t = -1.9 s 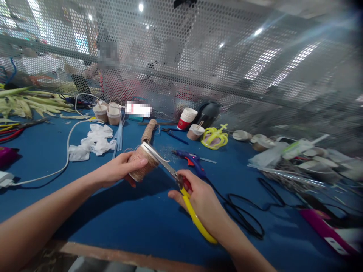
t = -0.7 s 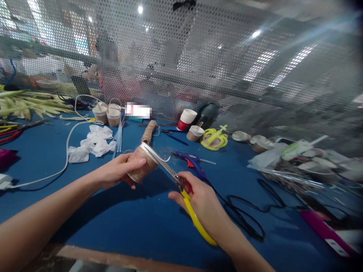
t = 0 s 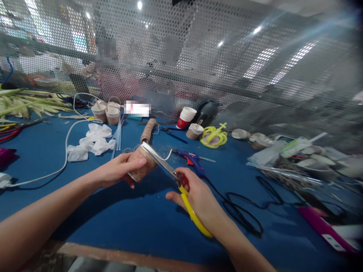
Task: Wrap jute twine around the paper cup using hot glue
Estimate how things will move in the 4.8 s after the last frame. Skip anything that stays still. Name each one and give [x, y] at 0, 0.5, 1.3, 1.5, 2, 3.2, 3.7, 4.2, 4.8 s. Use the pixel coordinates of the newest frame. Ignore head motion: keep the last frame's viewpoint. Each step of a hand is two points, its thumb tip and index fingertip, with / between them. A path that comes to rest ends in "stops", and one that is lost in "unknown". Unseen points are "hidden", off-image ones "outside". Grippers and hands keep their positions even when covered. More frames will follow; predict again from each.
white paper cup rim strip: [167, 157] [165, 155] [167, 156] [165, 156] [166, 154] [169, 151] [166, 149] [169, 150] [164, 146]
left hand: [147, 160]/[147, 165] [147, 157]/[148, 161] [147, 159]/[148, 164] [147, 159]/[148, 162] [147, 157]/[150, 163] [147, 158]/[148, 162] [144, 155]/[148, 157] [148, 160]/[148, 163] [143, 154]/[147, 160]

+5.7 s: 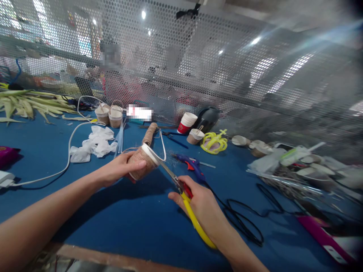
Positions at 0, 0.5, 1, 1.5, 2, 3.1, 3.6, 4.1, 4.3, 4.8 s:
white paper cup rim strip: [164, 150] [172, 154] [166, 150] [171, 152] [166, 149] [164, 148] [167, 149] [161, 147] [163, 148] [156, 145]
left hand: [148, 162]/[149, 162] [150, 167]/[148, 166] [149, 163]/[149, 159] [150, 168]/[148, 164] [148, 164]/[149, 162] [149, 168]/[147, 164] [151, 172]/[148, 166] [148, 172]/[148, 166] [149, 177]/[148, 169] [149, 177]/[149, 166]

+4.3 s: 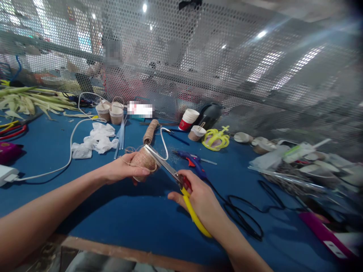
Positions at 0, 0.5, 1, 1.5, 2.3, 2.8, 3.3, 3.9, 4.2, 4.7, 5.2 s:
twine-wrapped paper cup: [143, 162] [143, 161] [143, 159] [145, 159] [146, 161] [142, 156] [147, 160] [151, 166] [152, 167] [154, 170] [153, 166]
yellow and red scissors: [183, 187] [185, 189] [185, 189] [186, 187] [187, 199] [189, 205] stops
white paper cup rim strip: [164, 144] [157, 141] [139, 137] [163, 183] [163, 183] [184, 167] hidden hidden hidden hidden hidden
loose jute twine strand: hidden hidden hidden hidden hidden hidden hidden [161, 184] [161, 185] [124, 170] [162, 183]
left hand: [151, 172]/[149, 165] [150, 172]/[150, 162] [147, 167]/[150, 160] [147, 175]/[151, 154] [136, 179]/[149, 158] [135, 160]/[150, 155] [141, 167]/[152, 159] [156, 184]/[153, 158] [157, 188]/[153, 156] [150, 178]/[154, 155] [157, 183]/[153, 156]
right hand: [167, 192]/[176, 179] [167, 190]/[176, 182] [167, 190]/[176, 184] [171, 186]/[177, 178] [176, 187]/[178, 181] [193, 175]/[194, 183] unknown

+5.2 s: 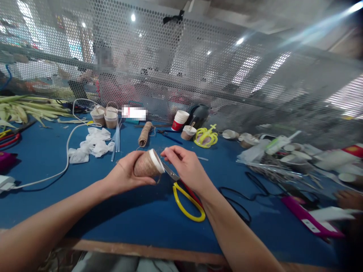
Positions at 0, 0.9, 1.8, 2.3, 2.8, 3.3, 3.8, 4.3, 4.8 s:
twine-wrapped paper cup: [149, 165] [162, 168] [148, 200] [149, 195] [151, 176] [150, 173] [147, 168] stops
blue hot glue gun: [186, 156] [186, 156] [186, 156] [186, 156] [185, 157] [191, 146] [178, 168] [176, 171] [176, 171]
loose jute twine strand: [158, 180] [137, 162] [129, 206] [131, 209] [140, 204] [144, 199] [148, 192] stops
left hand: [153, 180]/[148, 156] [138, 194]/[132, 195] [141, 189]/[144, 187] [143, 191]/[140, 190] [144, 177]/[142, 177] [147, 175]/[145, 176] [145, 171]/[143, 172] [144, 171]/[143, 171] [145, 171]/[143, 167]
right hand: [164, 152]/[161, 159] [162, 170]/[166, 171] [152, 199]/[156, 191] [164, 162]/[164, 168] [184, 159]/[185, 156] [184, 154]/[182, 153] [168, 175]/[173, 185] [167, 177]/[164, 178] [167, 178]/[165, 178]

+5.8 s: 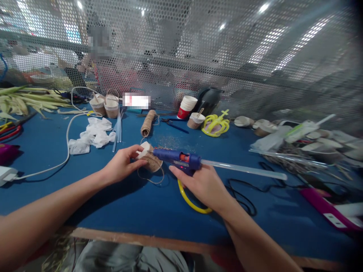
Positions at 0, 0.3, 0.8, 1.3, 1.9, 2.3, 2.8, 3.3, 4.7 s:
right hand: [172, 167]/[168, 165] [171, 168]/[168, 165] [173, 164]/[169, 163] [174, 164]/[170, 163] [174, 166]/[174, 173] [171, 169]/[172, 178] [172, 170]/[168, 168] [174, 164]/[173, 170] [174, 162]/[176, 167]

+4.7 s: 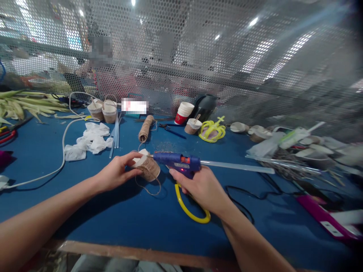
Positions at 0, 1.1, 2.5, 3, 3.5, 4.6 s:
twine-wrapped paper cup: [147, 165] [148, 165] [143, 156] [145, 164] [151, 182] [151, 192]
blue hot glue gun: [181, 163] [180, 159] [185, 150] stops
loose jute twine strand: [151, 194] [151, 194] [147, 189] [156, 163] [161, 167] [164, 169]
left hand: [142, 170]/[144, 157] [142, 170]/[145, 158] [138, 161]/[137, 154] [139, 169]/[140, 166] [145, 184]/[143, 182] [141, 192]/[140, 186]
right hand: [171, 169]/[172, 175] [171, 165]/[180, 182] [163, 159]/[167, 163] [162, 162]/[161, 165] [165, 160]/[166, 166] [164, 166]/[168, 174]

